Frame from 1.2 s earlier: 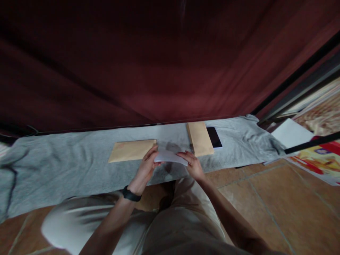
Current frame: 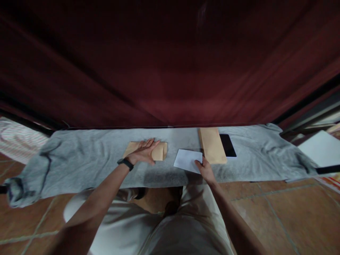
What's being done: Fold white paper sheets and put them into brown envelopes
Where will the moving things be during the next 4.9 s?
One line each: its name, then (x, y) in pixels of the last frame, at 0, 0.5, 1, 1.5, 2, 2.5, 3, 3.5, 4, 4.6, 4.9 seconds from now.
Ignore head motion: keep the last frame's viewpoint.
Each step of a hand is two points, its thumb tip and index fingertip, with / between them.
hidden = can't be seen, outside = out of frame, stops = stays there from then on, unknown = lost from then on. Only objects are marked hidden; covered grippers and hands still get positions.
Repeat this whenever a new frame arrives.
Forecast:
folded white paper: (188, 160) (184, 155) (182, 158) (181, 158) (181, 158) (179, 158) (181, 154) hidden hidden hidden hidden
brown envelope: (146, 151) (150, 151) (152, 153) (153, 153) (154, 155) (159, 155) (164, 155) (165, 156) (166, 155) (178, 145) (176, 146)
left hand: (154, 165)/(159, 143) (158, 163)/(161, 140) (161, 165)/(164, 142) (162, 165)/(165, 144) (163, 166)/(166, 144) (166, 168)/(170, 145) (170, 167)/(175, 146) (172, 168)/(177, 146) (173, 167)/(178, 147) (170, 162)/(166, 157) (177, 164)/(172, 158)
right hand: (196, 161)/(195, 158) (193, 156)/(192, 154) (190, 158)/(189, 158) (189, 159)/(186, 157) (192, 156)/(189, 160) (184, 156)/(182, 161) (183, 158)/(180, 159) (184, 160)/(182, 158) (185, 161)/(186, 153) (183, 157)/(184, 156) (180, 159)/(181, 158)

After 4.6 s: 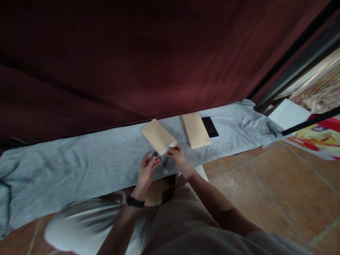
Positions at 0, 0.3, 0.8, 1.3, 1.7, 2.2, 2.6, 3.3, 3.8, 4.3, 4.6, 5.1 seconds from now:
brown envelope: (159, 137) (157, 138) (154, 143) (153, 144) (153, 144) (154, 144) (153, 143) (153, 144) (153, 145) (153, 145) (152, 145) (156, 136)
left hand: (155, 155)/(150, 151) (162, 156)/(157, 151) (154, 160)/(150, 154) (150, 160)/(146, 154) (153, 136)/(152, 129) (159, 140)/(160, 133) (161, 156)/(164, 147) (157, 146)/(159, 140) (162, 145)/(164, 138) (152, 159)/(149, 152) unknown
right hand: (168, 148)/(169, 147) (165, 151)/(167, 149) (173, 153)/(170, 148) (164, 161)/(160, 155) (164, 161)/(159, 155) (166, 159)/(161, 154) (167, 159)/(161, 153) (166, 160)/(161, 154) (166, 160)/(161, 154) (166, 160)/(161, 155) (163, 164)/(160, 155) (166, 146)/(165, 143)

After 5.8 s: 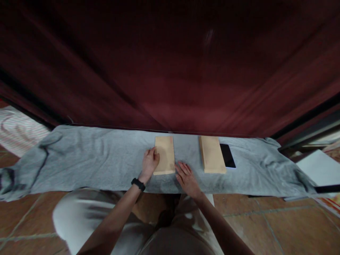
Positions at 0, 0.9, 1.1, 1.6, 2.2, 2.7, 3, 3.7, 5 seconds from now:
brown envelope: (164, 155) (165, 155) (164, 155) (165, 153) (164, 153) (161, 146) (164, 153) (166, 156) (166, 157)
left hand: (157, 155)/(158, 148) (172, 154)/(175, 147) (172, 159)/(176, 151) (168, 182)/(174, 170) (167, 179)/(167, 165) (158, 152)/(158, 148) (163, 166)/(160, 163) (166, 169)/(169, 162) (161, 175)/(164, 169)
right hand: (178, 175)/(174, 167) (174, 179)/(171, 169) (174, 179)/(171, 169) (176, 178)/(172, 169) (174, 165)/(173, 164) (176, 155)/(171, 153) (178, 173)/(173, 166) (174, 179)/(170, 171) (173, 177)/(170, 169)

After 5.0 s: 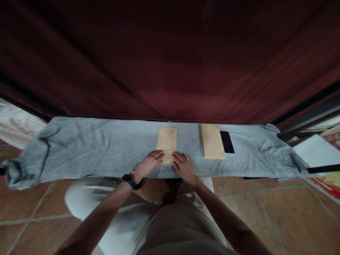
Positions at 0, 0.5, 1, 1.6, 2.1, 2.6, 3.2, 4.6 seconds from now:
left hand: (163, 161)/(166, 157) (169, 146)/(171, 140) (174, 139)/(177, 133) (170, 155)/(173, 147) (165, 157)/(161, 147) (166, 158)/(166, 152) (168, 164)/(171, 162) (169, 163)/(170, 163)
right hand: (174, 163)/(171, 156) (174, 163)/(170, 157) (173, 163)/(169, 156) (173, 163)/(170, 156) (178, 160)/(173, 155) (178, 167)/(174, 161) (179, 163)/(176, 163) (172, 175)/(169, 165)

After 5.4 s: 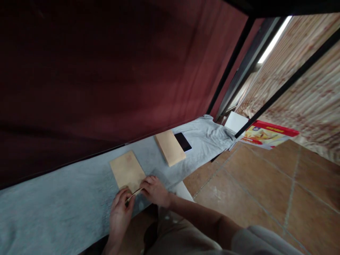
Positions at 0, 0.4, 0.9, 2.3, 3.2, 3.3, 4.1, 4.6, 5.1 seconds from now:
left hand: (133, 196)/(132, 198) (131, 197)/(130, 199) (129, 198)/(130, 200) (143, 202)/(144, 189) (137, 212)/(135, 196) (137, 212)/(135, 196) (139, 161)/(134, 153) (139, 175)/(140, 165) (138, 193)/(144, 182)
right hand: (141, 192)/(141, 189) (143, 189)/(144, 189) (145, 187)/(144, 187) (150, 197)/(145, 186) (146, 203)/(141, 192) (147, 201)/(141, 191) stops

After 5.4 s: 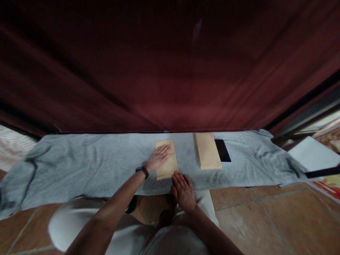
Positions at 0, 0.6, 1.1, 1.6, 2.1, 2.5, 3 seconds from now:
brown envelope: (166, 159) (167, 158) (166, 159) (166, 157) (172, 154) (168, 160) (166, 159)
left hand: (168, 157)/(171, 150) (168, 175)/(171, 167) (163, 176)/(157, 163) (168, 172)/(163, 162) (173, 172)/(170, 165) (165, 174)/(165, 164) (160, 165)/(158, 159)
right hand: (175, 187)/(172, 176) (174, 187)/(173, 176) (174, 187)/(172, 176) (174, 181)/(172, 170) (183, 169)/(179, 169) (181, 175)/(176, 178) (174, 185)/(169, 175)

